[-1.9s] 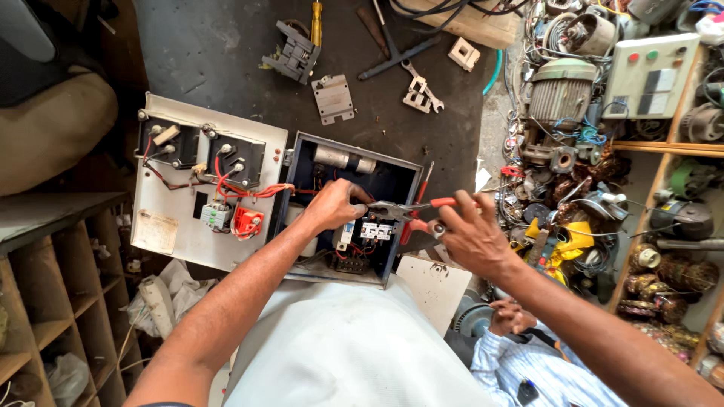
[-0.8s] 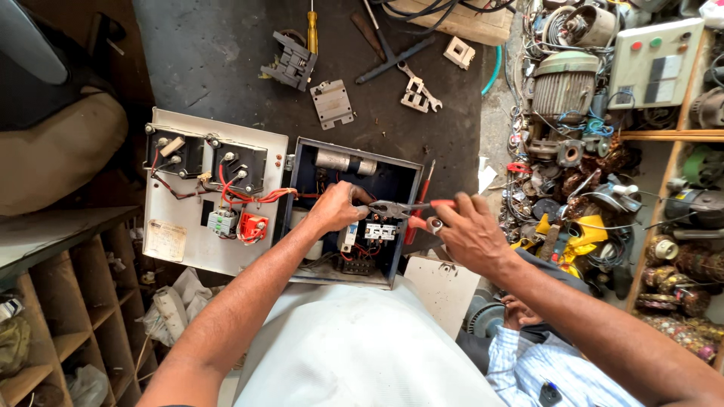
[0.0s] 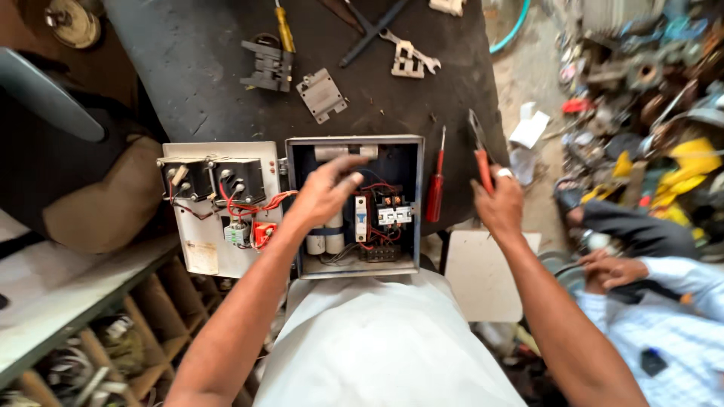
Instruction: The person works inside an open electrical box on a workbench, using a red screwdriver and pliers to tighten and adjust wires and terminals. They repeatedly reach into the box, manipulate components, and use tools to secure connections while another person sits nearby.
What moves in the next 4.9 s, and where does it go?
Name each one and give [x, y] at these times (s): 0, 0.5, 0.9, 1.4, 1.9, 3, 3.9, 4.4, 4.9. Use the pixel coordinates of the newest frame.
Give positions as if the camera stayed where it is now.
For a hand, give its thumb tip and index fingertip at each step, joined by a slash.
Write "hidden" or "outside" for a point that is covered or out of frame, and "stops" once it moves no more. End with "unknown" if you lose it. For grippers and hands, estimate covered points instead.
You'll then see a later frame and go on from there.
red-handled pliers: [482, 156] [466, 157] stops
left hand: [360, 178]/[363, 161] [353, 196]/[371, 186] [361, 197]/[374, 191] [361, 191]/[369, 187] [354, 198]/[356, 189] [370, 197]/[380, 192] [340, 186]/[344, 174] [337, 200]/[342, 188] [348, 207]/[352, 201]
right hand: [473, 181]/[486, 169] [385, 224]/[402, 201] [369, 227]/[394, 209] [371, 223]/[391, 209] [373, 200]/[378, 194] [367, 232]/[399, 198] [375, 230]/[400, 200] [386, 211]/[391, 202] [388, 217]/[390, 208]

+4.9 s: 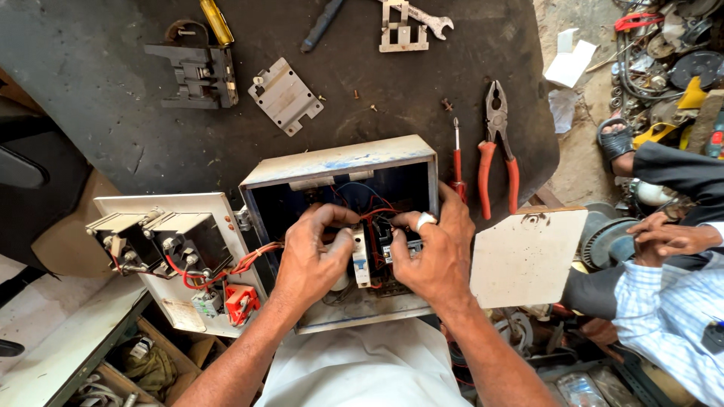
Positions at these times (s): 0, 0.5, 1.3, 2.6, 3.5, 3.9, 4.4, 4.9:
left hand: [346, 232]/[351, 219] [369, 224]/[365, 221] [361, 233]/[358, 224] [377, 214]/[389, 202] [372, 212]/[386, 202] [369, 209]/[388, 199] [354, 206]/[366, 199] [353, 224]/[360, 212]
right hand: [398, 235]/[400, 224] [393, 230]/[399, 218] [393, 232]/[394, 223] [393, 223]/[401, 213] [376, 247]/[401, 212] [378, 246]/[392, 211] [374, 246]/[414, 202] [364, 254]/[398, 215]

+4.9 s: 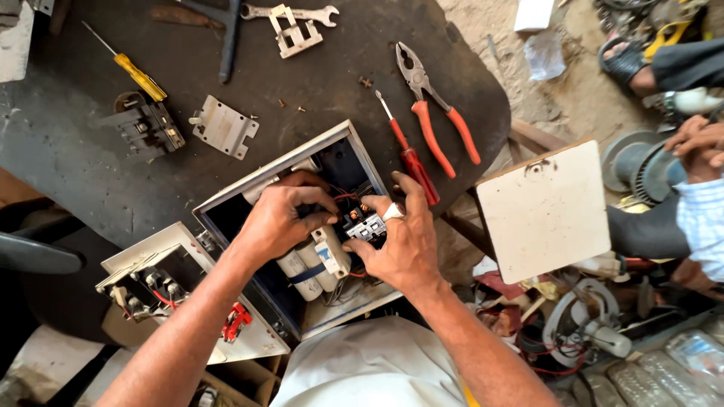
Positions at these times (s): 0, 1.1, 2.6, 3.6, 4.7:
metal electrical box with hinged door: [311, 230] [309, 232] [320, 228] [326, 227] [345, 215]
left hand: [330, 222]/[332, 209] [333, 210]/[331, 202] [352, 203]/[359, 195] [355, 200]/[369, 189] [359, 193]/[368, 180]
right hand: [349, 247]/[366, 200] [358, 253]/[371, 219] [360, 243]/[381, 211] [365, 241]/[386, 207] [375, 233]/[374, 181]

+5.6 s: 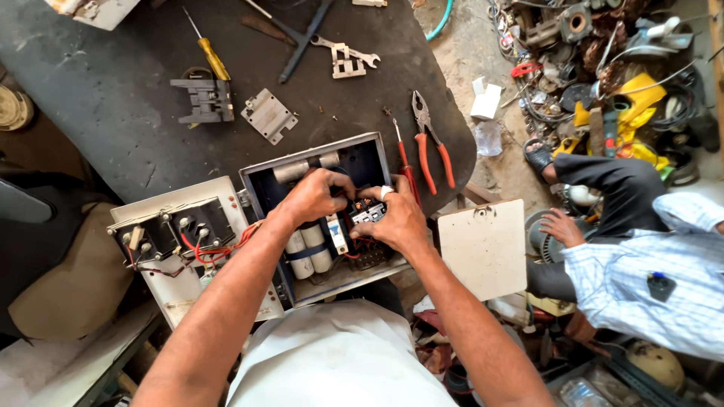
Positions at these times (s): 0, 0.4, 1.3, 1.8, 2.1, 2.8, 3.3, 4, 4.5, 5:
red screwdriver: [404, 157] [404, 157] [404, 157] [404, 157] [404, 157] [404, 157] [404, 157] [404, 157] [401, 168] [393, 234]
left hand: [341, 204]/[350, 197] [335, 208]/[345, 202] [338, 213]/[348, 205] [347, 203]/[352, 198] [346, 205]/[352, 200] [350, 200]/[349, 191] [344, 209]/[355, 202] [345, 217]/[359, 213] [343, 212]/[356, 210] [342, 209]/[356, 207]
right hand: [354, 238]/[364, 196] [371, 217]/[385, 189] [350, 234]/[368, 204] [351, 234]/[370, 201] [347, 234]/[359, 204] [357, 231]/[359, 197] [360, 235]/[367, 205] [366, 245]/[365, 220] [409, 206]/[420, 186] [415, 279]/[426, 264]

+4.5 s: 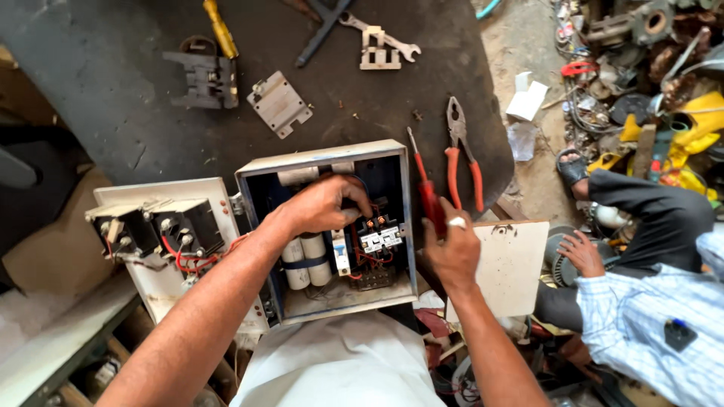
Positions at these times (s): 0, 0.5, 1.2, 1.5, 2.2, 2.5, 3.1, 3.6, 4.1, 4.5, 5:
red screwdriver: [425, 183] [406, 285] [385, 278] [386, 268] [397, 262] [412, 236] [388, 235] [387, 242] stops
left hand: [352, 217]/[367, 215] [352, 213]/[367, 212] [356, 210]/[372, 207] [358, 211]/[375, 209] [360, 215]/[375, 209] [360, 218]/[373, 214] [342, 214]/[350, 200] [338, 217]/[346, 213] [337, 209]/[342, 201] [349, 202]/[357, 196] [356, 212]/[361, 206]
right hand: [426, 218]/[442, 198] [421, 316]/[437, 304] [387, 286]/[406, 272] [382, 271]/[403, 256] [408, 273]/[429, 250] [402, 246]/[417, 198] [377, 251]/[389, 205] [364, 248]/[389, 217] stops

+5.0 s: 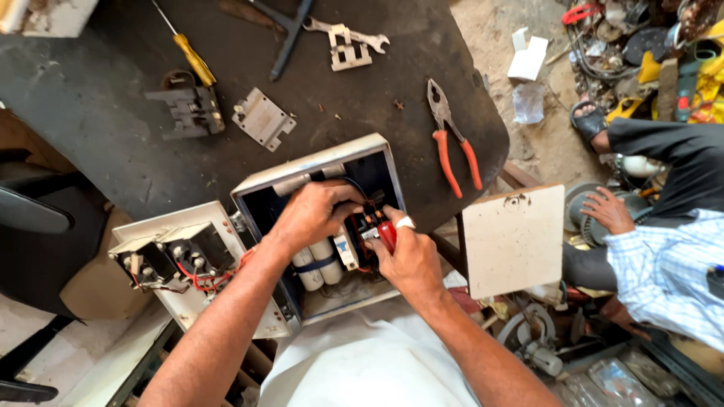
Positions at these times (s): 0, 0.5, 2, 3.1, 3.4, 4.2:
red screwdriver: [387, 233] [389, 231] [395, 215] [439, 258] [419, 254] [432, 248]
metal electrical box with hinged door: [325, 228] [328, 228] [332, 216] [333, 219] [334, 218] [339, 216]
left hand: [356, 208]/[361, 201] [356, 217]/[361, 207] [378, 236]/[371, 193] [377, 233]/[372, 191] stops
right hand: [371, 239]/[389, 207] [375, 238]/[389, 205] [379, 222]/[395, 193] [425, 250]/[435, 223] [418, 266]/[440, 256] [434, 253]/[456, 243]

